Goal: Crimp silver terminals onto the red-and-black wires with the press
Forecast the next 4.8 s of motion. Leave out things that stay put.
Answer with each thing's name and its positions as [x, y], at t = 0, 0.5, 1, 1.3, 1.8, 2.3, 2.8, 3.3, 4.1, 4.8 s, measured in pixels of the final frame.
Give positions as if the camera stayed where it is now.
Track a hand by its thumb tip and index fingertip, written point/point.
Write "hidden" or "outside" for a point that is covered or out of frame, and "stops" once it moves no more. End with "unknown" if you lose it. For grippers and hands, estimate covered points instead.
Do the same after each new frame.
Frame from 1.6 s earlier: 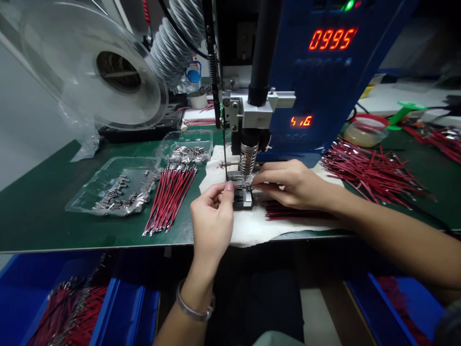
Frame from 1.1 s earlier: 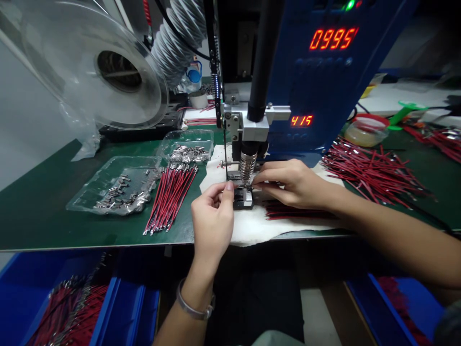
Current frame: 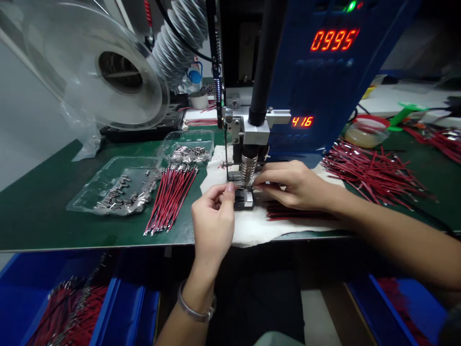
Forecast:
red-and-black wire pair: [269, 186] [272, 187] [260, 204] [178, 193] hidden hidden hidden hidden hidden hidden
red-and-black wire pair: hidden hidden hidden hidden hidden hidden hidden hidden [270, 197] [266, 187]
small silver terminal: [238, 187] [235, 189] [219, 185] hidden hidden hidden hidden hidden hidden hidden
left hand: [235, 186]/[237, 189] [235, 190]/[236, 191] [255, 207]/[261, 208] [183, 180]/[177, 187] [166, 175]/[153, 182] [126, 181]/[119, 178] [137, 181]/[131, 180] [131, 185]/[131, 178] [223, 175]/[226, 166] [241, 185]/[240, 182]
right hand: [261, 188]/[254, 189] [267, 192]/[262, 192] [277, 211]/[265, 203] [280, 203]/[277, 202] [284, 203]/[276, 207] [283, 206]/[280, 206] [283, 204]/[279, 208] [283, 205]/[282, 207] [275, 199]/[271, 201] [269, 188]/[264, 191]

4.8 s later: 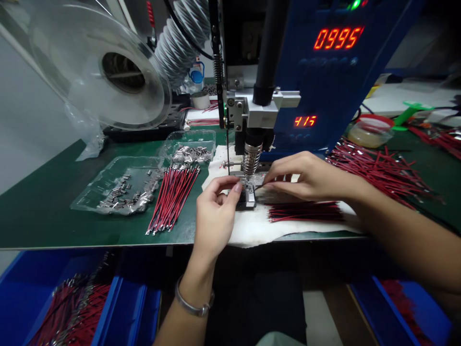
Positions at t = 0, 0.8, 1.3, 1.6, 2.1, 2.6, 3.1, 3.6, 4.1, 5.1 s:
right hand: [271, 188]/[265, 191] [262, 191]/[255, 190] stops

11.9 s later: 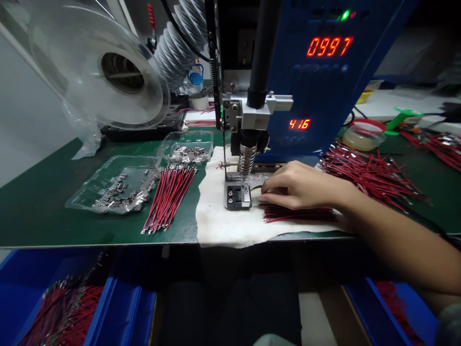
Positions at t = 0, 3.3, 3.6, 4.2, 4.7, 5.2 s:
red-and-black wire pair: hidden [273, 204] [273, 203] [274, 199] [270, 193] [266, 187]
small silver terminal: hidden hidden hidden hidden [173, 168] [233, 180]
right hand: [264, 199]/[267, 201] [279, 206]/[273, 207] [279, 203]/[272, 204] [276, 197]/[270, 201] [271, 193]/[266, 195] [258, 187]/[253, 187]

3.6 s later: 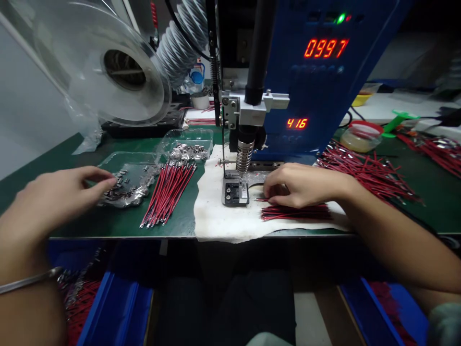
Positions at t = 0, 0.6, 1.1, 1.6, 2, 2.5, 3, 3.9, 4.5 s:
red-and-black wire pair: [269, 200] [270, 196] [266, 190] [263, 184] stops
small silver terminal: hidden hidden [173, 162] [231, 176] [236, 178] stops
left hand: [121, 185]/[110, 181] [135, 184]/[126, 183] [170, 165]/[167, 161] [229, 176]/[230, 173] [236, 181]/[232, 176] [238, 180]/[232, 183] stops
right hand: [276, 200]/[269, 201] [272, 194]/[267, 198] [267, 189]/[263, 191] [255, 183]/[251, 184] stops

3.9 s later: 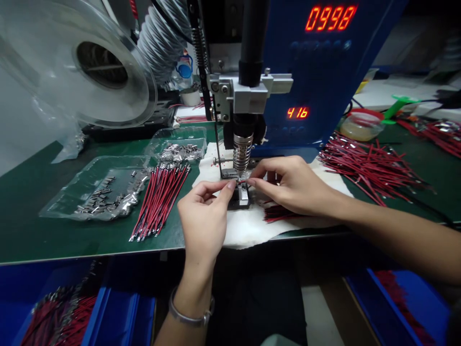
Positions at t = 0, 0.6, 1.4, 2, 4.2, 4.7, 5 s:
right hand: [254, 182]/[253, 185] [253, 182]/[252, 186] [253, 182]/[252, 186] [254, 185]/[250, 185] [328, 173]/[323, 167] [295, 202]/[284, 197] [291, 203]/[283, 203]

